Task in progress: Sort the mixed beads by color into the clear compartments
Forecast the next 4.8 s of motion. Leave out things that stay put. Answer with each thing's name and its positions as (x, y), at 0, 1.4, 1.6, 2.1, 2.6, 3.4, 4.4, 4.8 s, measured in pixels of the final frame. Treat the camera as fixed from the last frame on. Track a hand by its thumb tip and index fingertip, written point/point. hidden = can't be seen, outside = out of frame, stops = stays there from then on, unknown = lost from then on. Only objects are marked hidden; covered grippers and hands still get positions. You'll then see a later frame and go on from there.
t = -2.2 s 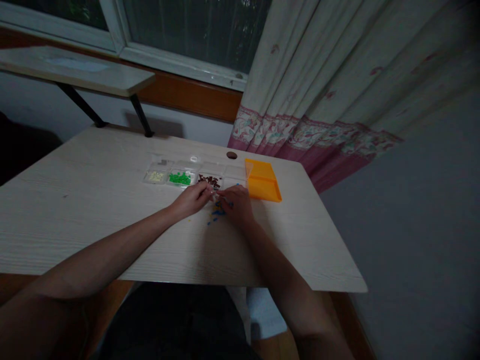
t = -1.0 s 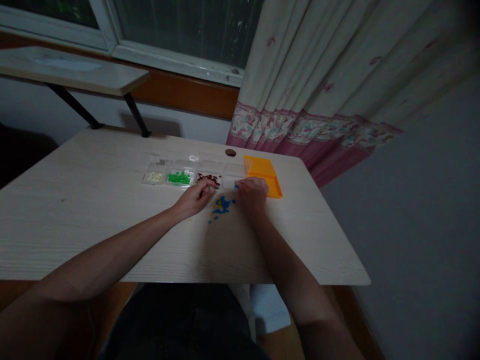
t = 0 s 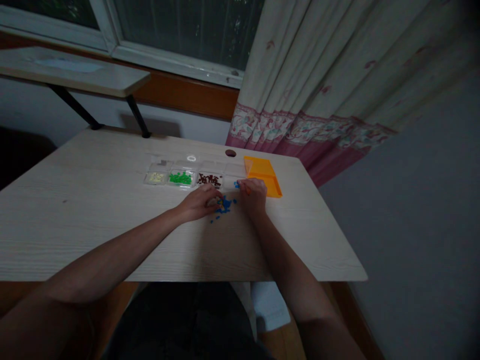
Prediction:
small blue bead: hidden (221, 190) (222, 191) (240, 180) hidden hidden hidden hidden
small blue bead: hidden hidden hidden hidden hidden hidden (218, 189) (238, 183)
left hand: (219, 206)/(224, 199) (219, 189)/(217, 191) (218, 188)/(218, 191) (218, 190)/(221, 190) (216, 196)/(222, 194) (222, 204)/(222, 203) (218, 187)/(215, 194) (218, 186)/(220, 189)
right hand: (241, 183)/(239, 183) (223, 193)/(221, 191) (222, 193)/(222, 192) (244, 180)/(245, 181) (245, 180)/(243, 181) (241, 180)/(239, 182) (222, 193)/(219, 191) (241, 182)/(240, 182)

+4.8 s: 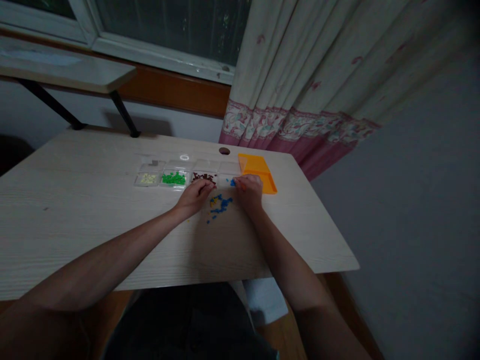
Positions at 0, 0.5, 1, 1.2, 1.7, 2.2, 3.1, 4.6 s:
small blue bead: hidden hidden hidden hidden (212, 191) (212, 188) (230, 181) hidden
left hand: (213, 185)/(215, 188) (210, 198)/(214, 193) (209, 201)/(214, 199) (210, 201)/(214, 200) (212, 193)/(210, 196) (212, 188)/(208, 194) (211, 189)/(213, 191) (212, 202)/(216, 203)
right hand: (236, 180)/(235, 180) (235, 180)/(234, 182) (235, 180)/(233, 182) (234, 181)/(232, 183) (225, 187)/(224, 186) (214, 194)/(213, 190) (232, 180)/(232, 181) (233, 180)/(231, 180)

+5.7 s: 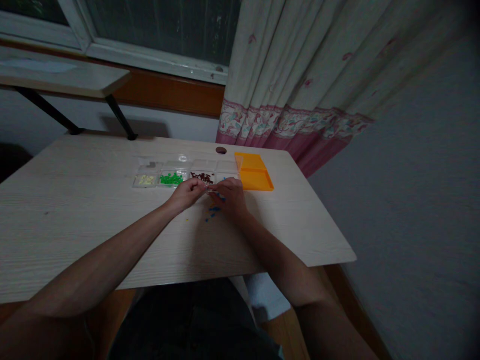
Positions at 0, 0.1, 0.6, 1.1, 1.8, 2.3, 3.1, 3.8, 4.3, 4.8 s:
small blue bead: (209, 186) (209, 186) (212, 186) (230, 179) hidden hidden hidden hidden hidden hidden
small blue bead: hidden hidden hidden hidden hidden hidden hidden (213, 192) (212, 191) (232, 180)
left hand: (208, 186)/(204, 191) (209, 186)/(204, 192) (209, 187)/(207, 194) (208, 187)/(210, 191) (209, 199)/(216, 196) (208, 198)/(214, 195) (210, 198)/(213, 196) (209, 191)/(210, 192) (209, 188)/(209, 191) (209, 187)/(210, 189)
right hand: (209, 193)/(209, 188) (209, 193)/(209, 189) (215, 189)/(214, 188) (230, 179)/(229, 180) (221, 198)/(217, 194) (224, 187)/(222, 188) (228, 179)/(227, 180) (215, 195)/(216, 192) (214, 192)/(214, 193) (233, 179)/(232, 180)

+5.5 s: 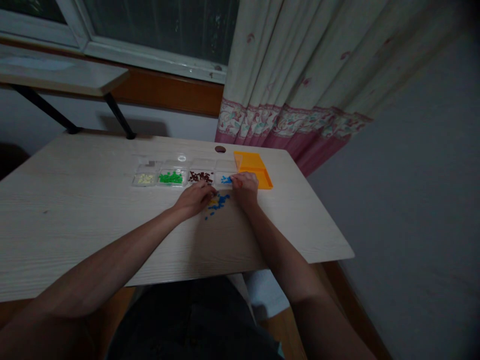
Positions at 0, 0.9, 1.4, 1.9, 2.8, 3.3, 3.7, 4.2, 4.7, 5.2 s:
small blue bead: hidden (212, 184) (211, 185) (226, 178) hidden hidden hidden hidden hidden hidden
small blue bead: hidden hidden hidden hidden hidden hidden hidden (213, 187) (212, 187) (229, 178)
left hand: (210, 196)/(217, 194) (209, 186)/(208, 189) (211, 185)/(208, 189) (209, 185)/(210, 187) (210, 195)/(217, 193) (212, 197)/(216, 195) (212, 196)/(215, 195) (211, 189)/(211, 191) (210, 186)/(209, 191) (210, 188)/(214, 189)
right hand: (233, 178)/(231, 178) (217, 188)/(215, 185) (212, 189)/(211, 186) (228, 179)/(226, 178) (231, 177)/(230, 178) (230, 177)/(229, 179) (229, 178)/(227, 179) (215, 193)/(213, 188) (212, 190)/(213, 189) (233, 176)/(231, 177)

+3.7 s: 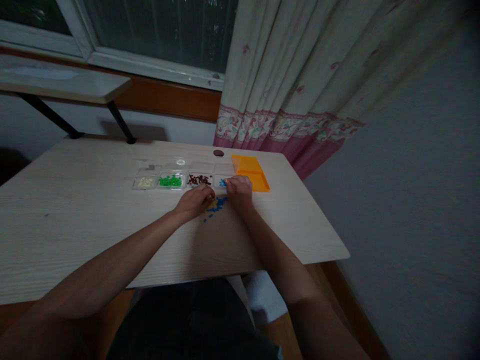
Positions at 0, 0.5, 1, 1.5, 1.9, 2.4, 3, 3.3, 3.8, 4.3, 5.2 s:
small blue bead: hidden (212, 190) (211, 189) (227, 181) hidden hidden hidden hidden hidden hidden hidden
left hand: (211, 199)/(214, 197) (210, 192)/(210, 194) (209, 188)/(208, 193) (209, 191)/(213, 192) (211, 197)/(215, 194) (210, 199)/(218, 197) (213, 201)/(215, 199) (212, 198)/(213, 197) (211, 194)/(212, 195) (213, 199)/(214, 196) (208, 184)/(205, 191)
right hand: (227, 181)/(226, 182) (214, 195)/(212, 191) (211, 192)/(212, 192) (231, 179)/(229, 180) (230, 179)/(229, 180) (228, 180)/(228, 181) (226, 181)/(225, 183) (225, 182)/(224, 182) (225, 182)/(224, 183) (225, 182)/(224, 183) (210, 192)/(207, 187)

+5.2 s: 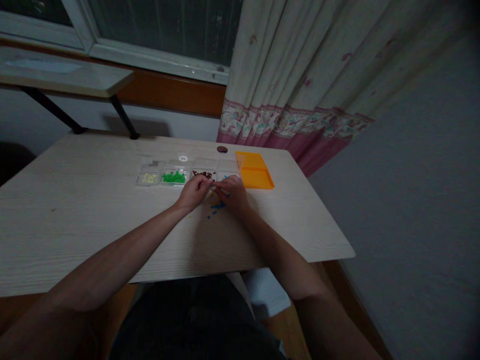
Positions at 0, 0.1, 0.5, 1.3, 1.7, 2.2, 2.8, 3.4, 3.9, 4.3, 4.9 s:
small blue bead: (213, 182) (213, 183) (213, 184) (231, 177) hidden hidden hidden hidden hidden hidden hidden
small blue bead: hidden hidden hidden hidden hidden hidden hidden (207, 189) (207, 190) (218, 185) hidden
left hand: (211, 181)/(208, 188) (212, 181)/(208, 189) (212, 182)/(209, 191) (214, 194)/(219, 191) (222, 203)/(225, 199) (213, 190)/(217, 190) (209, 199)/(212, 197) (208, 187)/(203, 191) (208, 188)/(204, 193) (208, 189)/(208, 194) (207, 191)/(210, 192)
right hand: (213, 189)/(211, 184) (214, 189)/(211, 185) (215, 188)/(213, 187) (234, 176)/(232, 177) (232, 177)/(231, 179) (232, 177)/(231, 179) (235, 177)/(232, 179) (212, 195)/(211, 190) (210, 194)/(209, 191) (219, 186)/(220, 187) (225, 194)/(224, 192)

